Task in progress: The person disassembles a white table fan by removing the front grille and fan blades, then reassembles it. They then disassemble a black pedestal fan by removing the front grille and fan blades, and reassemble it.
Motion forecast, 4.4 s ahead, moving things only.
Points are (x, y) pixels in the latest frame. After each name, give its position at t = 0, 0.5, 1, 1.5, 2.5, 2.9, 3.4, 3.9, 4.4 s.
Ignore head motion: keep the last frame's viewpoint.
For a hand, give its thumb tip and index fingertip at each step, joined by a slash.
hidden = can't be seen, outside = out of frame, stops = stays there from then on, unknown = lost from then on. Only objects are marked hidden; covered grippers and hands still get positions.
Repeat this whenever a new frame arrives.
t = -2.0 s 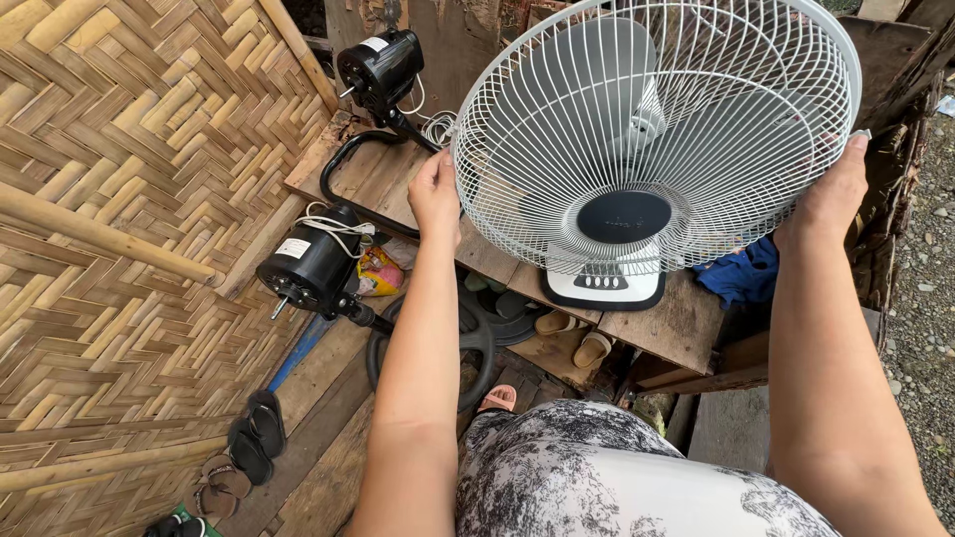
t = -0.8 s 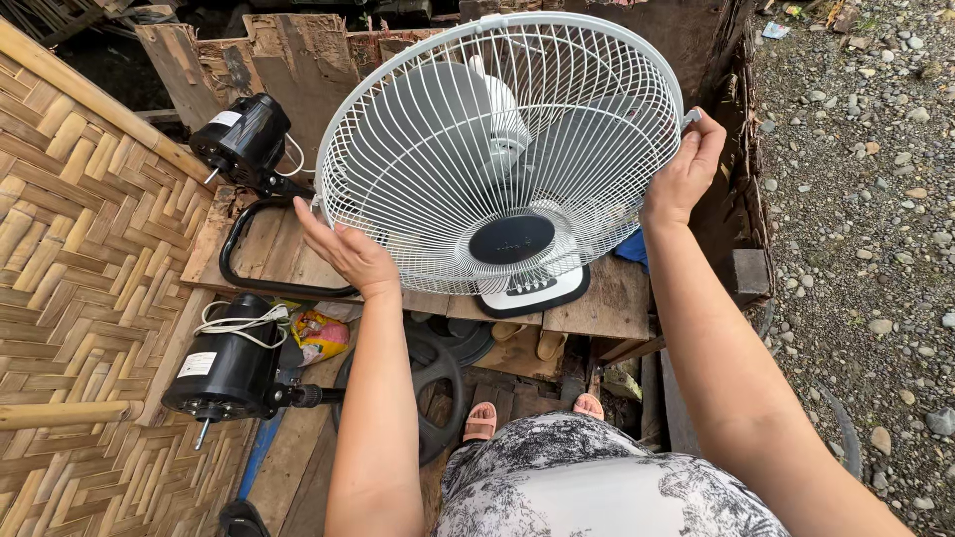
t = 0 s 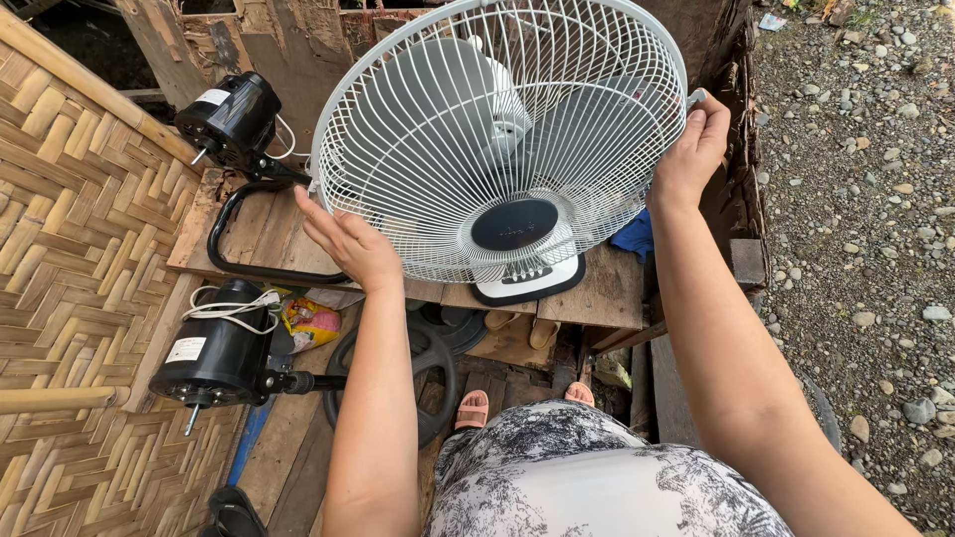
white table fan: (507, 158) (508, 164) (514, 159) (510, 162) (545, 161) (548, 162) (557, 165) (554, 154) (555, 157)
left hand: (338, 214)/(295, 188) (342, 207)/(301, 184) (341, 202)/(308, 178) (331, 212)/(297, 185) (370, 223)/(338, 203) (369, 223)/(347, 205) (373, 224)/(362, 207) (347, 220)/(374, 208) (372, 165)/(402, 168)
right hand: (702, 112)/(692, 97) (699, 115)/(688, 104) (726, 97)/(698, 94) (705, 90)/(681, 92) (766, 90)/(732, 86) (774, 88)/(740, 84) (786, 86)/(749, 87) (770, 79)/(736, 79) (753, 75)/(724, 82)

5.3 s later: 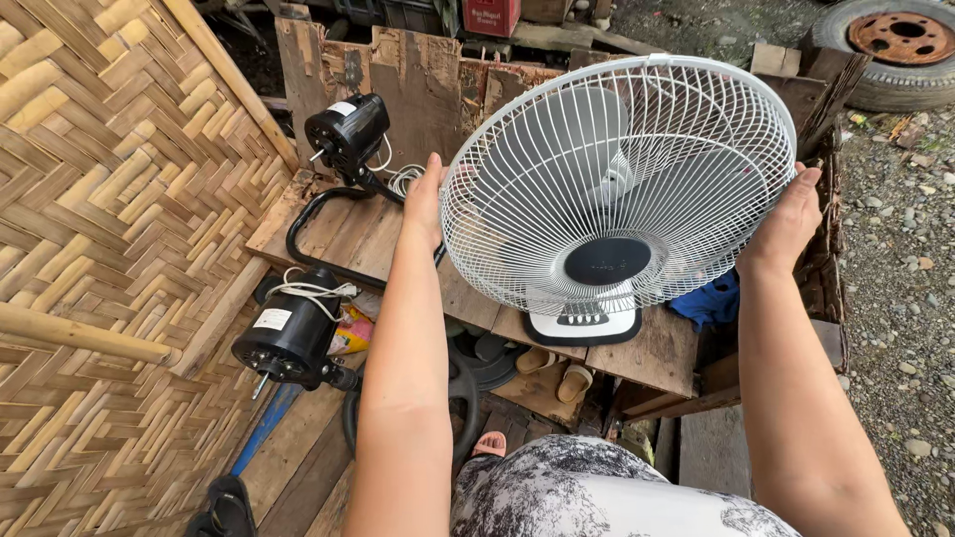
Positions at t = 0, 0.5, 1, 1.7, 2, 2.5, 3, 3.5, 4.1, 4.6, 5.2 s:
white table fan: (612, 200) (610, 205) (627, 180) (620, 198) (616, 195) (602, 194) (584, 177) (577, 173) (572, 173) (574, 157) (569, 163)
left hand: (433, 159)/(465, 170) (455, 167)/(482, 174) (448, 172)/(469, 173) (500, 275)/(511, 274) (495, 271)/(524, 272) (483, 278)/(517, 277) (473, 261)/(499, 239) (480, 261)/(500, 240) (477, 259)/(501, 240) (472, 257)/(493, 236) (471, 279)/(478, 264)
right hand: (820, 171)/(790, 160) (797, 149)/(794, 149) (808, 174)/(822, 163) (563, 317)/(609, 294) (561, 313)/(603, 285) (560, 332)/(586, 287) (561, 323)/(575, 274) (566, 318)/(570, 269) (644, 247)/(664, 214) (644, 239)/(675, 201) (642, 243)/(672, 204)

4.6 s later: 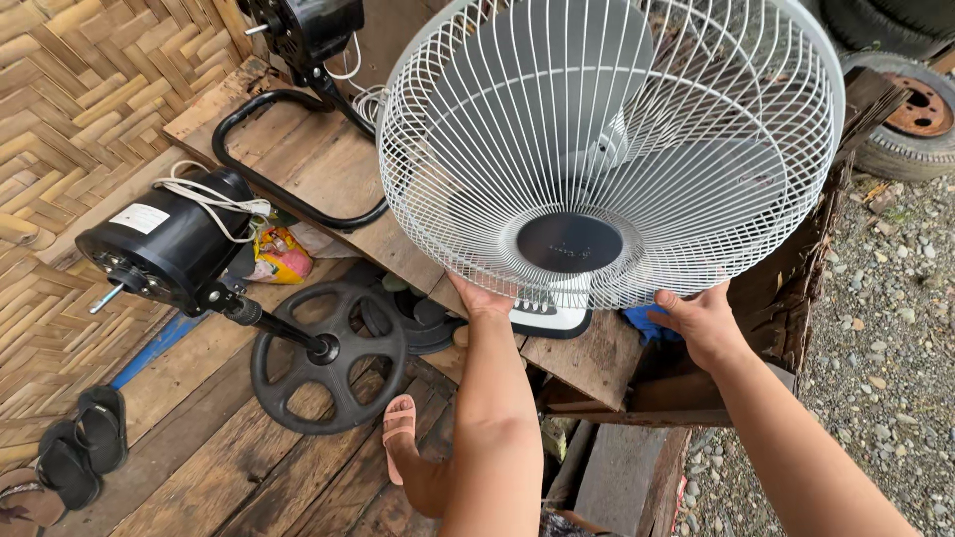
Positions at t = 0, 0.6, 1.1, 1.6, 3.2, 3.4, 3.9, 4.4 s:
white table fan: (594, 164) (585, 170) (573, 172) (581, 166) (570, 104) (569, 107) (568, 107) (580, 97)
left hand: (439, 258)/(473, 236) (433, 283)/(448, 265) (346, 297)/(374, 244) (333, 267)/(375, 225) (771, 103)/(808, 42) (761, 129)/(844, 59) (780, 123)/(838, 49) (794, 141)/(847, 40)
right hand: (656, 292)/(703, 250) (653, 297)/(699, 253) (647, 304)/(693, 253) (640, 309)/(664, 263) (618, 240)/(598, 231) (615, 239)/(593, 227) (610, 240)/(610, 224) (612, 236)/(617, 219)

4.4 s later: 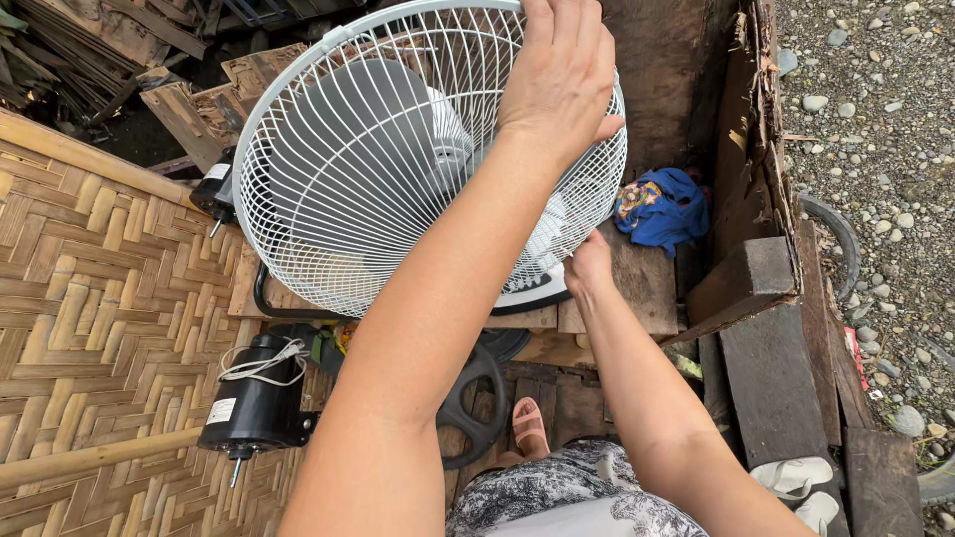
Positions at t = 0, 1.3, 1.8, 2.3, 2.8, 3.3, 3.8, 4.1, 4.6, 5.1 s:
white table fan: (436, 167) (440, 168) (439, 184) (440, 178) (437, 177) (442, 177) (458, 181) (468, 196) (448, 202) (410, 210)
left hand: (606, 117)/(574, 22) (624, 122)/(610, 42) (623, 127)/(605, 55) (621, 128)/(629, 78) (610, 118)/(621, 81) (601, 144)/(609, 70) (368, 39)/(357, 24) (389, 60)/(385, 56) (348, 106)/(328, 78) (254, 157)/(290, 164)
right hand: (568, 231)/(564, 214) (575, 240)/(568, 220) (580, 242)/(570, 225) (616, 188)/(573, 177) (619, 188)/(571, 213) (613, 201)/(576, 234) (626, 219)/(589, 237) (621, 227)/(596, 225) (684, 169)/(635, 158) (456, 112)/(476, 45)

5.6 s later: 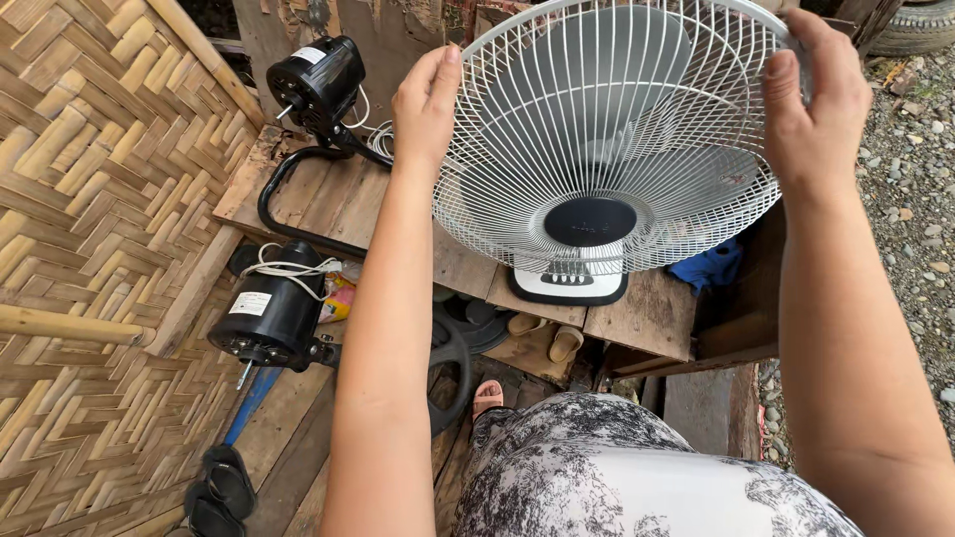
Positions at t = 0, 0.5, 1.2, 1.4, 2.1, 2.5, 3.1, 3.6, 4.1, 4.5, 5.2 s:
white table fan: (600, 149) (609, 155) (627, 130) (625, 136) (628, 129) (627, 134) (626, 142) (631, 147) (664, 138) (683, 153) (655, 186)
left hand: (445, 53)/(454, 60) (434, 66)/(460, 75) (446, 40)/(477, 63) (450, 54)/(481, 72) (455, 63)/(470, 64) (457, 63)/(468, 67) (496, 68)/(463, 22) (422, 139)/(415, 126) (450, 156)/(445, 143) (474, 129)/(465, 108) (490, 245)/(476, 229)
right hand: (779, 65)/(792, 25) (826, 107)/(834, 109) (900, 22)/(875, 46) (889, 10)/(878, 35) (892, 22)/(872, 42) (867, 14)/(861, 5) (637, 50)/outside (659, 57)/outside (555, 190)/(574, 115) (543, 247)/(549, 184) (528, 306)/(519, 244)

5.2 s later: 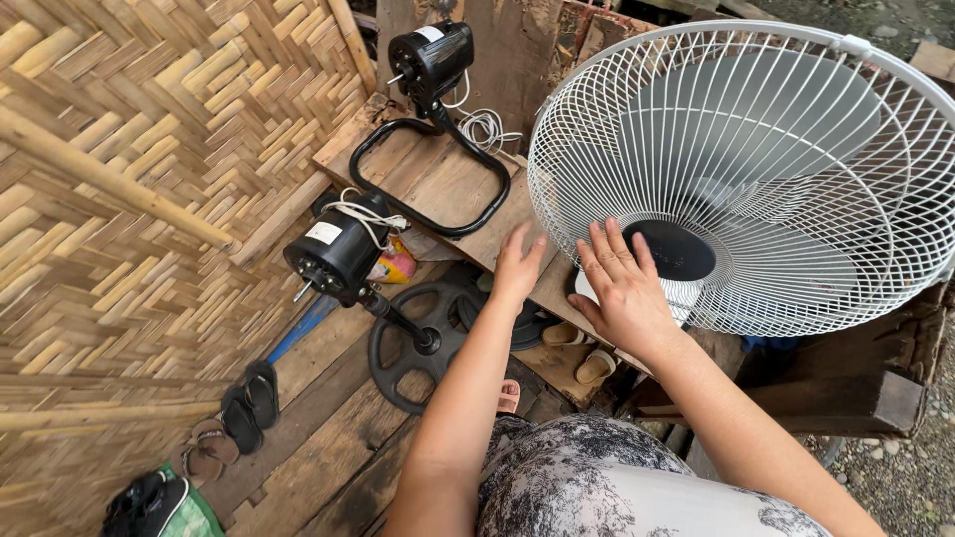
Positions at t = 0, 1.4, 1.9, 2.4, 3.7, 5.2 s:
black pedestal fan with round base: (364, 289) (364, 289) (364, 289) (352, 232) (384, 129) (259, 212)
left hand: (541, 237)/(529, 220) (459, 319)/(469, 288) (363, 294)/(365, 272) (325, 211)/(327, 199) (375, 82)/(370, 79) (236, 168)/(217, 170)
right hand: (573, 300)/(583, 241) (442, 326)/(457, 272) (390, 279)/(405, 237) (387, 230)/(411, 198) (407, 106)/(409, 124) (287, 172)/(300, 178)

